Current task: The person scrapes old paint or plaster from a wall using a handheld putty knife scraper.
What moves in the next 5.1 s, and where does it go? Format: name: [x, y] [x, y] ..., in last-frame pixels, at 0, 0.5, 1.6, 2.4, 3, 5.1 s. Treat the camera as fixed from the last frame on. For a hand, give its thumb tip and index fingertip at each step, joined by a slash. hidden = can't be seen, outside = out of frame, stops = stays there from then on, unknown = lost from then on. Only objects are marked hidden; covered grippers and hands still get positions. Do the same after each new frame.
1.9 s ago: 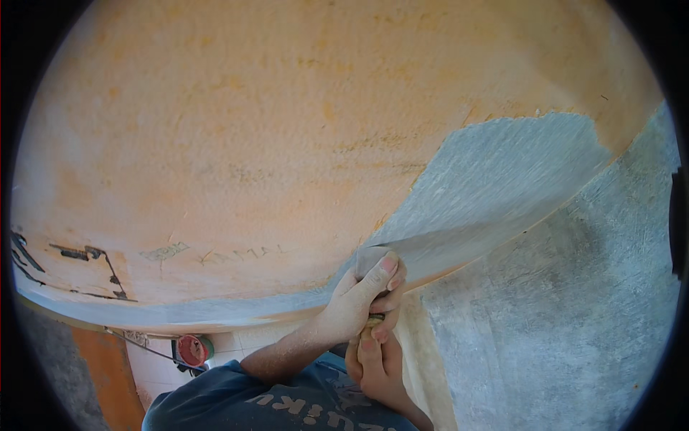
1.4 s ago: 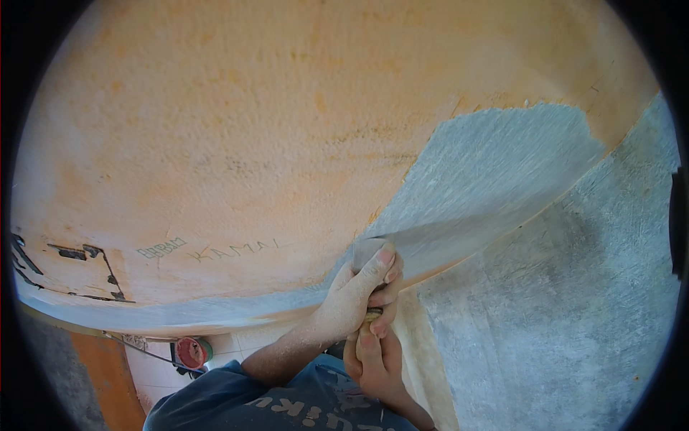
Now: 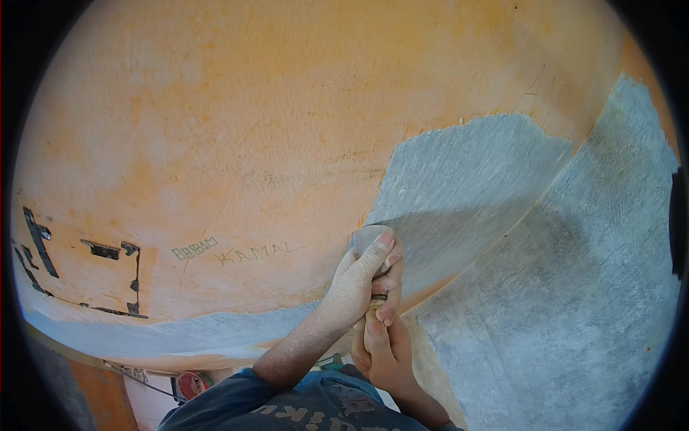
metal putty knife with yellowish handle: [377, 282] [384, 271] [387, 273] [398, 284] [379, 284] [371, 286]
left hand: [385, 229]/[389, 263] [393, 222]/[396, 259] [399, 221]/[401, 259] [371, 285]/[374, 271] [269, 296]/[241, 267] unknown
right hand: [372, 319]/[358, 324] [374, 311]/[362, 314] [382, 318]/[368, 325] [404, 310]/[394, 285] [388, 313]/[390, 278] [368, 312]/[378, 275]

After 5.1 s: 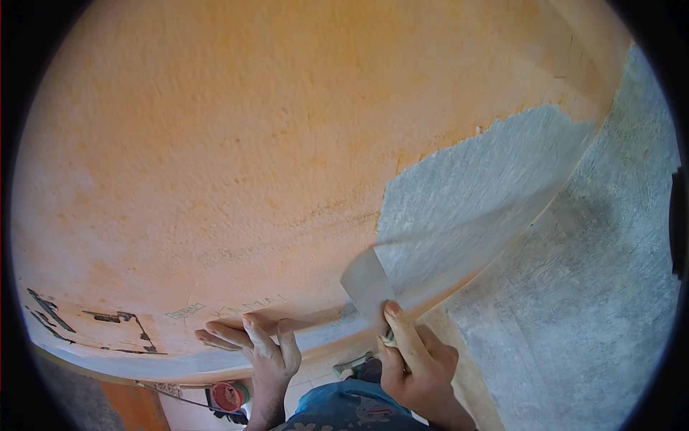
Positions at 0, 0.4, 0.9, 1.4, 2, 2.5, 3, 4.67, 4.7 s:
metal putty knife with yellowish handle: [385, 317] [386, 326] [387, 319] [409, 307] [397, 320] [399, 320] [399, 316] [390, 319] [391, 318]
right hand: [384, 343]/[391, 306] [386, 348]/[389, 310] [396, 347]/[397, 309] [423, 338]/[383, 319] [406, 336]/[380, 368] [409, 331]/[385, 362] [409, 334]/[378, 365] [386, 363]/[383, 368] [388, 365]/[385, 369]

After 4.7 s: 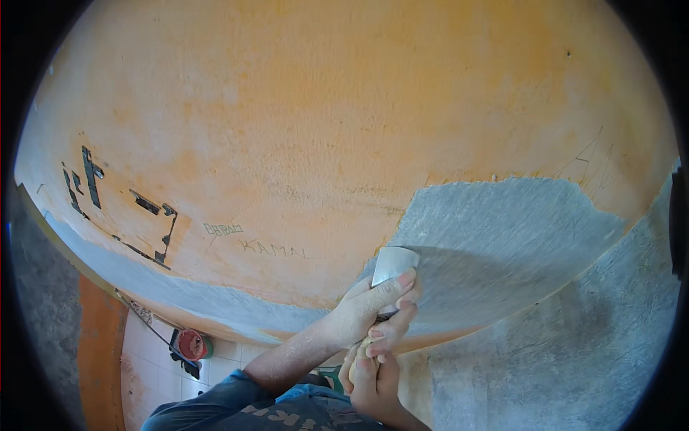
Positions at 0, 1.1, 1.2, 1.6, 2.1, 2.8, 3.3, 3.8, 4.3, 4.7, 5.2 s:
metal putty knife with yellowish handle: [381, 311] [389, 305] [385, 309] [395, 302] [387, 307] [380, 311] [384, 309] [388, 306] [391, 304] stops
left hand: [406, 267]/[403, 305] [408, 258]/[412, 296] [405, 263]/[411, 299] [409, 253]/[417, 290] [399, 260]/[404, 295] [396, 266]/[391, 303] [400, 262]/[395, 300] [404, 261]/[402, 296] [409, 257]/[407, 294] [411, 255]/[410, 296] [412, 251]/[409, 289]
right hand: [360, 354]/[356, 358] [368, 355]/[359, 357] [366, 353]/[357, 357] [377, 354]/[362, 354] [358, 364]/[354, 356] [352, 358]/[351, 361] [348, 360]/[346, 354] [356, 361]/[354, 358] [357, 359]/[353, 359] [360, 356]/[357, 355] [372, 351]/[361, 357]

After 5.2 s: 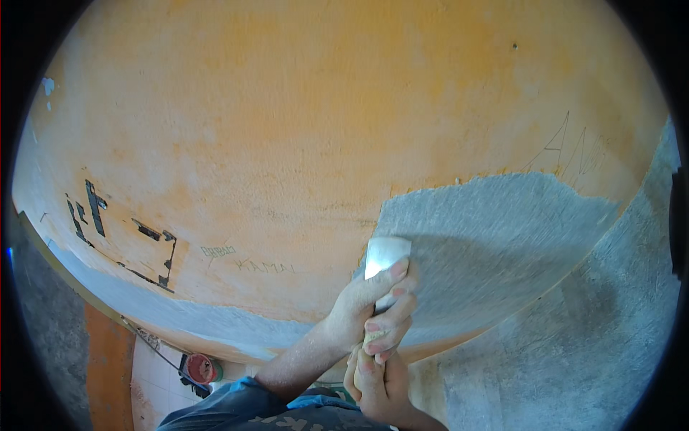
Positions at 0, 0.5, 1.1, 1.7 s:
metal putty knife with yellowish handle: [379, 306] [382, 303] [386, 301] [391, 288]
left hand: [393, 258]/[392, 293] [394, 252]/[395, 287] [398, 247]/[399, 283] [404, 233]/[406, 272]
right hand: [364, 355]/[356, 363] [365, 353]/[359, 360] [360, 362]/[356, 360] [376, 352]/[359, 340]

